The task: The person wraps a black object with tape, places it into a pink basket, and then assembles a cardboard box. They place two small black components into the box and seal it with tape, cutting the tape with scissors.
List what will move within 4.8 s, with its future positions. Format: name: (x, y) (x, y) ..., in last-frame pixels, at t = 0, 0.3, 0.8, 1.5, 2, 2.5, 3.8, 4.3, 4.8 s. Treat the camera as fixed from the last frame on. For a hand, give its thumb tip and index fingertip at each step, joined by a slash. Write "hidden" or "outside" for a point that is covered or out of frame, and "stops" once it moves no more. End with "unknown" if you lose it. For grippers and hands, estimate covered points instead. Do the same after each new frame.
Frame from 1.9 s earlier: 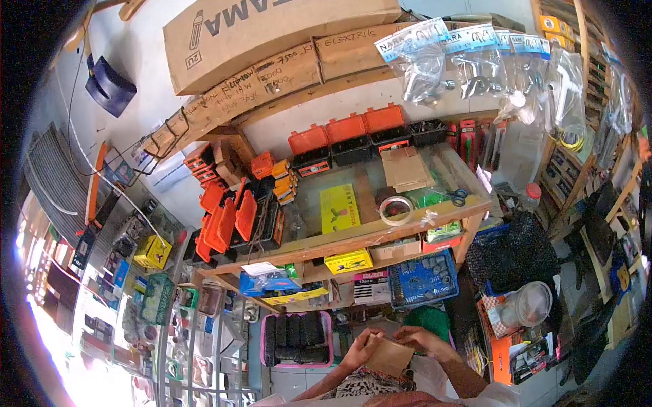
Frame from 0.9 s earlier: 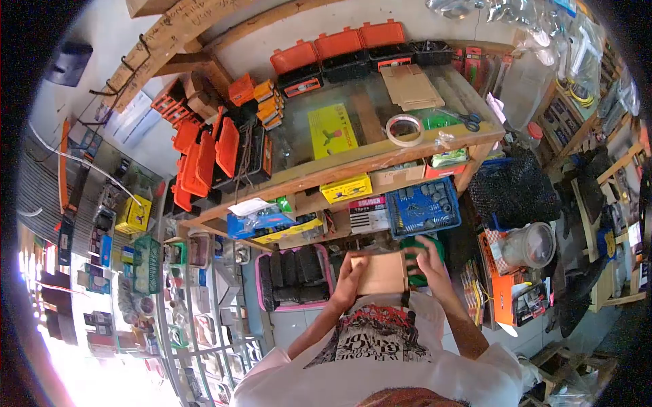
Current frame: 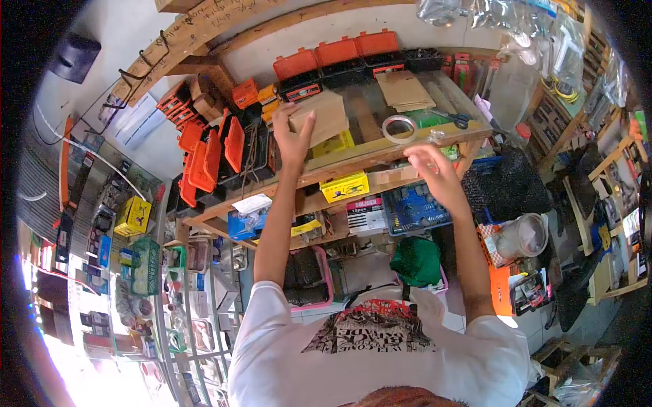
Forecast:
roll of clear tape: (399, 128) (396, 129) (386, 128) (403, 188) (399, 221) (399, 290) (402, 276) stops
left hand: (314, 116)/(300, 110) (326, 123)/(311, 111) (357, 156)/(349, 140) (398, 188)/(399, 172) (390, 214)/(389, 212) (383, 266)/(379, 268) (404, 289)/(394, 241) (397, 250)/(399, 239) (399, 253)/(398, 250)
right hand: (411, 162)/(408, 152) (393, 137)/(395, 132) (392, 136)/(394, 133) (423, 203)/(423, 192) (409, 234)/(411, 226) (408, 297)/(402, 301) (430, 259)/(422, 256) (459, 115)/(457, 106) (461, 118)/(458, 111)

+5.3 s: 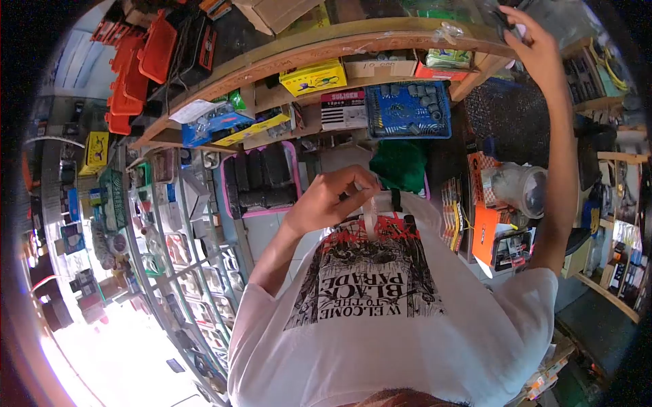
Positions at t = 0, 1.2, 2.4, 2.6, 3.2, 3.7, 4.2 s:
roll of clear tape: (370, 216) (376, 224) (380, 212) (377, 212) (371, 207) (397, 152) (487, 16)
dark-handled scissors: (503, 20) (416, 210) (496, 39) (489, 27) stops
left hand: (368, 196)/(369, 192) (372, 202)/(378, 192) (377, 195)/(366, 164) (368, 192)/(352, 161) (354, 194)/(333, 170) (366, 147)/(339, 124) (346, 147)/(329, 116)
right hand: (513, 39)/(507, 16) (435, 220)/(414, 205) (501, 41)/(506, 40) (491, 27)/(498, 28) (384, 218)/(383, 210) (411, 181)/(406, 171) (496, 44)/(491, 34)

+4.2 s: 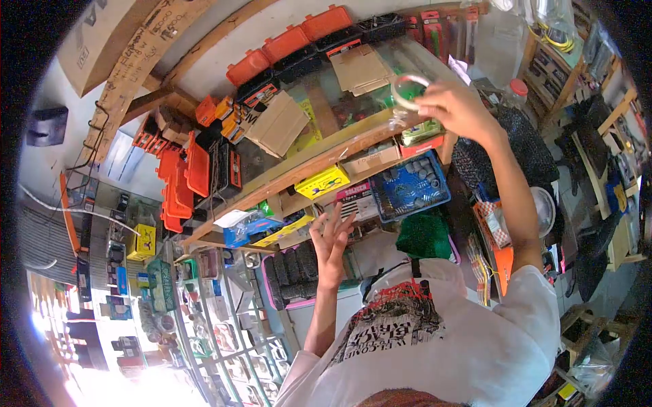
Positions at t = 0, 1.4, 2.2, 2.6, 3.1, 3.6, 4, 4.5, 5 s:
small brown cardboard box: (276, 124) (276, 124) (280, 121) (280, 128) (287, 132) (291, 128) (284, 135) (273, 138) (281, 154)
left hand: (341, 233)/(326, 213) (357, 208)/(331, 169) (285, 117)/(271, 94) (282, 123)/(270, 99) (288, 126)/(278, 101) (293, 130)/(278, 103) (282, 128)/(271, 107) (240, 132)/(258, 116) (249, 147)/(269, 138)
right hand: (425, 112)/(419, 105) (366, 188)/(374, 165) (428, 204)/(425, 197) (396, 216)/(393, 210) (386, 222)/(383, 217) (345, 119)/(338, 100) (293, 103)/(295, 88) (271, 109)/(275, 79) (263, 120)/(262, 83)

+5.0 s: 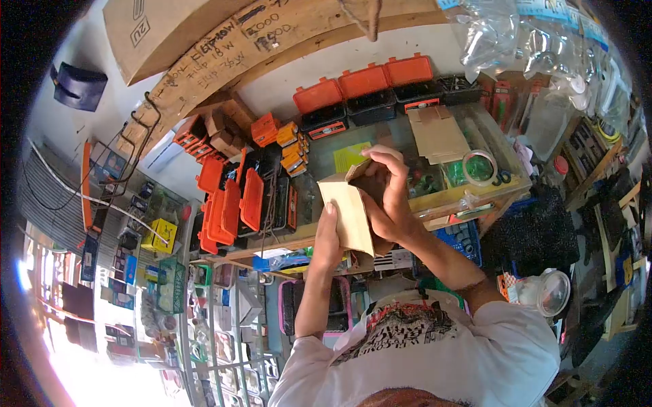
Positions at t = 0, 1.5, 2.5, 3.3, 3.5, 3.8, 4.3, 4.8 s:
small brown cardboard box: (352, 212) (366, 186) stops
left hand: (327, 202)/(345, 193) (370, 195)/(361, 163) (365, 198)/(359, 182) (367, 199)/(367, 182) (367, 199)/(367, 183) (364, 199)/(365, 181) (365, 200)/(361, 185) (370, 198)/(372, 174)
right hand: (360, 189)/(373, 151) (400, 164)/(406, 158) (393, 178)/(398, 161) (387, 190)/(394, 161) (385, 187)/(391, 161) (384, 186)/(392, 161) (382, 186)/(395, 157) (387, 193)/(404, 155)

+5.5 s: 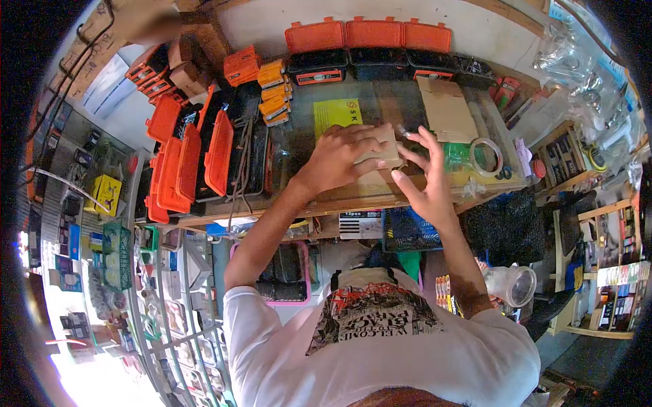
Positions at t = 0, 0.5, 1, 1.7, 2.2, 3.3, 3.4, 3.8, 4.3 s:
left hand: (381, 164)/(381, 147) (382, 164)/(377, 144) (379, 164)/(377, 145) (379, 163)/(389, 129) (377, 164)/(388, 141) stops
right hand: (397, 172)/(420, 128) (397, 178)/(422, 127) (430, 159)/(425, 127) (432, 152)/(418, 131) (421, 147)/(419, 131) (396, 145)/(403, 133) (397, 142)/(400, 132) (394, 148)/(399, 144) (394, 135)/(403, 125)

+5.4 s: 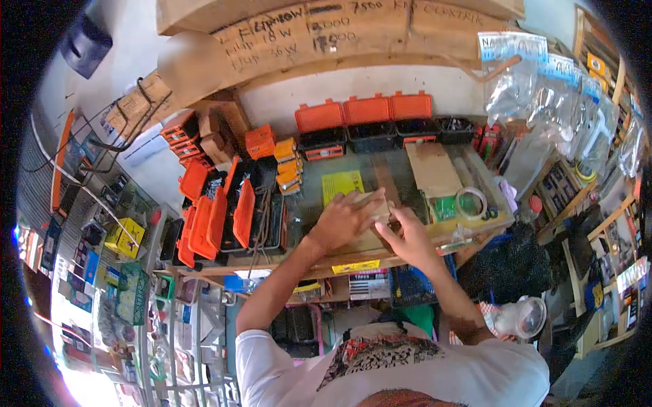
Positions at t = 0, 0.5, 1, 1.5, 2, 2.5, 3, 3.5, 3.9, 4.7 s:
small brown cardboard box: (372, 209) (374, 207) (375, 207) (374, 207) (374, 208) (378, 209) (370, 209) (370, 207) (361, 208) (359, 213)
left hand: (373, 222)/(382, 200) (374, 220)/(381, 194) (376, 222)/(383, 193) (374, 219)/(381, 197) (378, 220)/(384, 197) (375, 223)/(380, 206) (374, 224)/(376, 191) (373, 224)/(376, 190) (367, 212)/(368, 188) (356, 172)/(332, 179)
right hand: (378, 230)/(389, 203) (381, 230)/(391, 201) (382, 229)/(388, 203) (380, 233)/(386, 200) (381, 233)/(387, 205) (384, 227)/(389, 213) (383, 198)/(388, 201) (380, 197)/(384, 201) (398, 190)/(400, 196) (476, 220)/(475, 212)

